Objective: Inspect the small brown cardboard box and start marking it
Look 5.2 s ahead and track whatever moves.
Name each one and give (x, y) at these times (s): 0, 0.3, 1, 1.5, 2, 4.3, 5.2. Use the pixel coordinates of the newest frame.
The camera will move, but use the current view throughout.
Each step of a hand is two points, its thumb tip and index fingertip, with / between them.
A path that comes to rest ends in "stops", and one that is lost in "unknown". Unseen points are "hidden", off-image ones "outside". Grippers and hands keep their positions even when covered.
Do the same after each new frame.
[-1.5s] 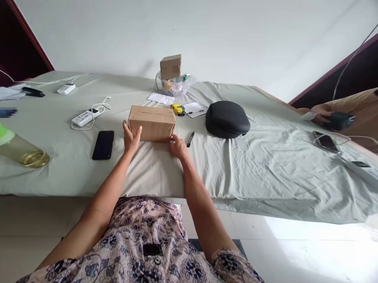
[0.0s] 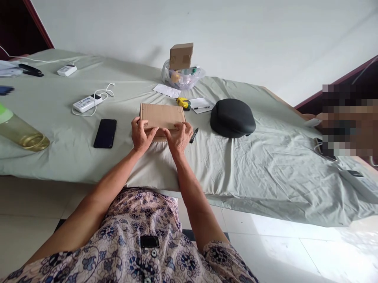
small brown cardboard box: (162, 119) (160, 122) (154, 118) (156, 118) (161, 117) (155, 116) (159, 120)
left hand: (157, 127)/(147, 122) (152, 124)/(145, 120) (150, 126)/(147, 118) (161, 139)/(151, 120) (150, 126)/(153, 119) unknown
right hand: (165, 126)/(173, 126) (177, 126)/(179, 125) (158, 133)/(157, 134) (178, 125)/(179, 125) (180, 125)/(179, 130) (148, 143)/(151, 142) (178, 126)/(183, 121)

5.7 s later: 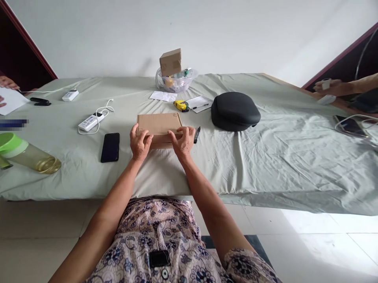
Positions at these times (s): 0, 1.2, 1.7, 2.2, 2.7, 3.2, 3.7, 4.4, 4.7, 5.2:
small brown cardboard box: (159, 129) (157, 124) (159, 124) (157, 123) (161, 127) (162, 124) (158, 122) (154, 125) (157, 123) (158, 121)
left hand: (152, 135)/(148, 132) (150, 138)/(138, 132) (153, 138)/(138, 130) (150, 134)/(135, 127) (137, 132)/(138, 133) (145, 139)/(141, 138) (147, 137)/(139, 133) (152, 135)/(141, 124) (162, 142)/(152, 128) (162, 142)/(152, 131)
right hand: (171, 130)/(177, 131) (171, 140)/(175, 134) (163, 137)/(180, 125) (171, 132)/(178, 126) (184, 128)/(184, 129) (171, 139)/(179, 138) (169, 135)/(178, 135) (162, 140)/(164, 144) (160, 142)/(159, 143) (169, 133)/(185, 117)

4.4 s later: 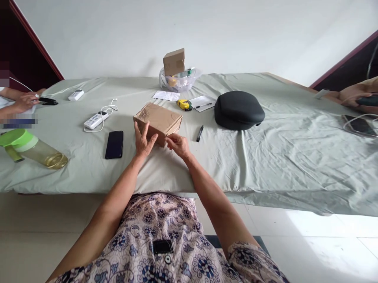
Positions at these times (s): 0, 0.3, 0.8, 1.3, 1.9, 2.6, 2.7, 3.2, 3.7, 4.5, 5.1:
left hand: (156, 133)/(145, 122) (165, 140)/(155, 126) (166, 140)/(155, 129) (165, 140)/(161, 129) (158, 137)/(157, 128) (145, 130)/(143, 123) (150, 132)/(147, 123) (166, 143)/(165, 129) (165, 142)/(168, 130) (142, 128)/(139, 127) (152, 131)/(139, 123)
right hand: (165, 137)/(167, 142) (163, 139)/(162, 141) (172, 131)/(189, 115) (166, 133)/(180, 126) (186, 126)/(185, 129) (178, 128)/(177, 127) (181, 127)/(179, 127) (180, 128)/(180, 128) (174, 131)/(176, 120) (178, 133)/(177, 130) (179, 128)/(186, 121)

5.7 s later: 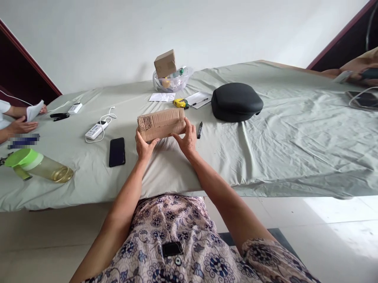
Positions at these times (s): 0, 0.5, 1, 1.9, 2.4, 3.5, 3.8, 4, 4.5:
left hand: (157, 138)/(137, 127) (145, 132)/(136, 127) (149, 134)/(138, 130) (149, 140)/(138, 131) (153, 137)/(138, 129) (142, 134)/(136, 130) (149, 137)/(142, 133) (151, 135)/(141, 134) (141, 133)/(140, 134)
right hand: (172, 130)/(183, 118) (182, 126)/(181, 123) (183, 124)/(180, 125) (174, 137)/(179, 135) (173, 131)/(181, 123) (179, 127)/(180, 124) (191, 123)/(189, 122) (186, 125)/(187, 119) (178, 130)/(179, 119)

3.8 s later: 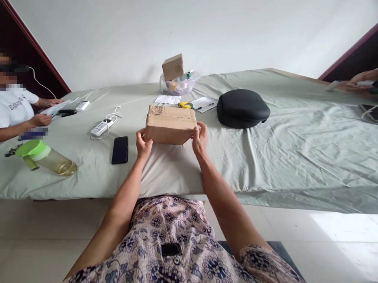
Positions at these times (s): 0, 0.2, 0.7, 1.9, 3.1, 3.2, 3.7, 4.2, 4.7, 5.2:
left hand: (153, 137)/(146, 133) (155, 136)/(145, 134) (146, 133)/(144, 134) (153, 132)/(144, 127) (160, 136)/(153, 128) (161, 137)/(153, 127) (163, 137)/(153, 126) (151, 133)/(157, 129) (138, 131)/(159, 131) (157, 136)/(148, 126)
right hand: (196, 126)/(193, 126) (191, 128)/(192, 123) (182, 132)/(184, 122) (161, 149)/(160, 140) (165, 141)/(165, 137) (165, 141)/(164, 137) (166, 140)/(165, 136) (183, 131)/(180, 124) (178, 136)/(178, 124) (168, 141)/(172, 129)

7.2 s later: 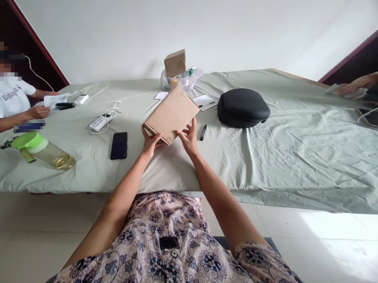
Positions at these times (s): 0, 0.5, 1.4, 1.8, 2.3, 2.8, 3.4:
small brown cardboard box: (171, 115) (164, 112) (178, 125) (169, 125) (173, 126) stops
left hand: (162, 132)/(142, 126) (157, 129)/(137, 125) (164, 143)/(154, 121) (152, 131)/(152, 129) (155, 132)/(143, 120) (150, 129)/(148, 120) (154, 131)/(150, 120)
right hand: (176, 131)/(191, 115) (163, 141)/(177, 120) (197, 123)/(207, 113) (190, 124)/(192, 127) (195, 124)/(196, 122) (194, 124)/(191, 122) (202, 125)/(198, 126)

